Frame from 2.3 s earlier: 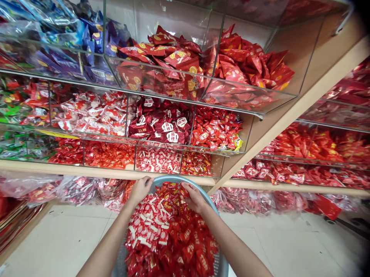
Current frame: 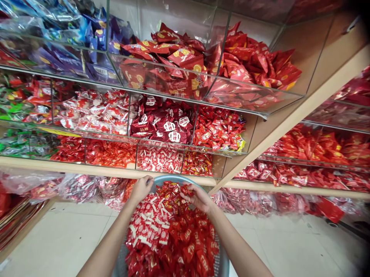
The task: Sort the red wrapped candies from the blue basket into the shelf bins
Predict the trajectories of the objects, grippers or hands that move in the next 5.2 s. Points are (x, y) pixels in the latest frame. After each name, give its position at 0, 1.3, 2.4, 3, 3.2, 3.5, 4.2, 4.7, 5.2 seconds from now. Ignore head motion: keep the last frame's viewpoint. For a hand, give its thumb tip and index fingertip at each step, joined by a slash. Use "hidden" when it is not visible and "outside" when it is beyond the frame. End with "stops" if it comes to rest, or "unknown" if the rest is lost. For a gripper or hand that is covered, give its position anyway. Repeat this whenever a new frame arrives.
handful of red-gold candies: (188, 193) (188, 185) (189, 187) (190, 187) (191, 188) (200, 189) (199, 196) (197, 196) (196, 168)
right hand: (187, 188)/(187, 184) (184, 185)/(186, 185) (186, 185)/(186, 186) (188, 186)/(187, 187) (188, 187)/(188, 185) (194, 186)/(194, 187) (197, 197)/(194, 192) (196, 198)/(194, 192) (196, 168)/(196, 170)

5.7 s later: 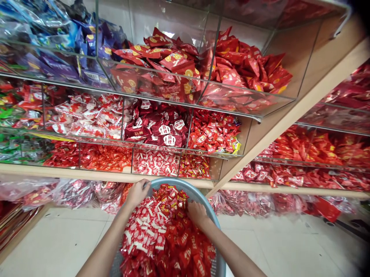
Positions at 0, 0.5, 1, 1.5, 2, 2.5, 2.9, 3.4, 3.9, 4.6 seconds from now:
handful of red-gold candies: hidden hidden hidden hidden hidden hidden hidden (187, 161) (191, 162) (193, 198)
right hand: (192, 209)/(189, 209) (191, 209)/(191, 210) (189, 206)/(191, 207) (194, 205)/(192, 209) (193, 190)/(194, 197) (189, 174)/(184, 157) (189, 170)/(182, 160) (191, 167)/(183, 162) (191, 165)/(189, 158) (191, 191)/(191, 189)

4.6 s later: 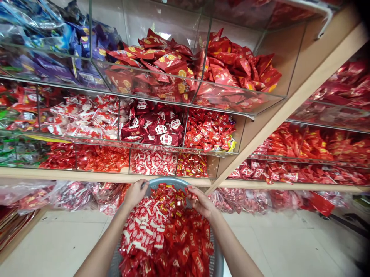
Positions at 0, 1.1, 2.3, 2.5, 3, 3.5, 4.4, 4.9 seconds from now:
right hand: (189, 190)/(189, 187) (189, 199)/(186, 193) (191, 197)/(188, 188) (192, 192)/(190, 189) (190, 204)/(185, 197) (193, 199)/(189, 193) (185, 176)/(195, 162) (191, 175)/(196, 164)

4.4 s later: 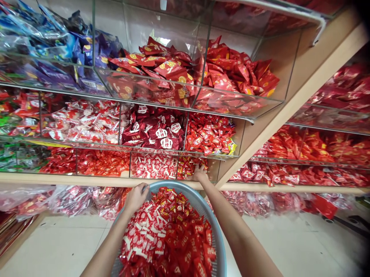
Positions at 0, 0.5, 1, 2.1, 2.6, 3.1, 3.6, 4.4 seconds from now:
handful of red-gold candies: hidden hidden hidden (200, 166) (201, 168) (199, 167) (201, 171) (186, 200)
right hand: (186, 179)/(196, 165) (191, 179)/(197, 167) (192, 174)/(198, 166) (197, 174)/(195, 170) (197, 169)/(199, 165) (201, 164)/(202, 165) (199, 164)/(200, 168) (185, 203)/(184, 201)

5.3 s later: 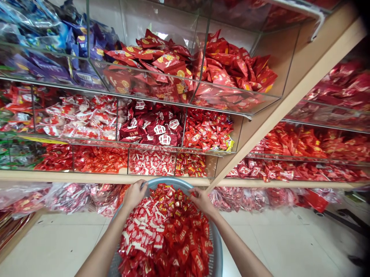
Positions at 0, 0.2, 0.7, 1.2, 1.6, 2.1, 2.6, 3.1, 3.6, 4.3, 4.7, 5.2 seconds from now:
handful of red-gold candies: hidden hidden hidden hidden hidden hidden hidden hidden (193, 167) (199, 168) (201, 174) (183, 183)
right hand: (189, 196)/(188, 193) (191, 201)/(188, 193) (189, 192)/(187, 185) (190, 190)/(190, 183) (181, 188)/(175, 174) (177, 190)/(175, 175) (188, 169)/(195, 162) (185, 172)/(192, 165) (190, 170)/(192, 167) (195, 162)/(196, 163) (193, 173)/(193, 172) (175, 183)/(179, 182)

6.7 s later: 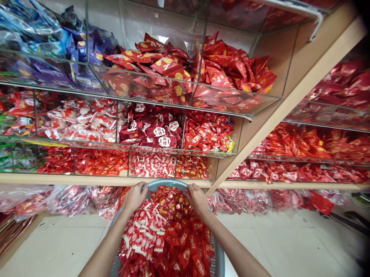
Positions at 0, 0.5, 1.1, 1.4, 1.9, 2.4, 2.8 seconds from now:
right hand: (188, 193)/(187, 191) (189, 189)/(188, 186) (186, 175)/(195, 167) (188, 175)/(194, 170) (187, 176)/(193, 170) stops

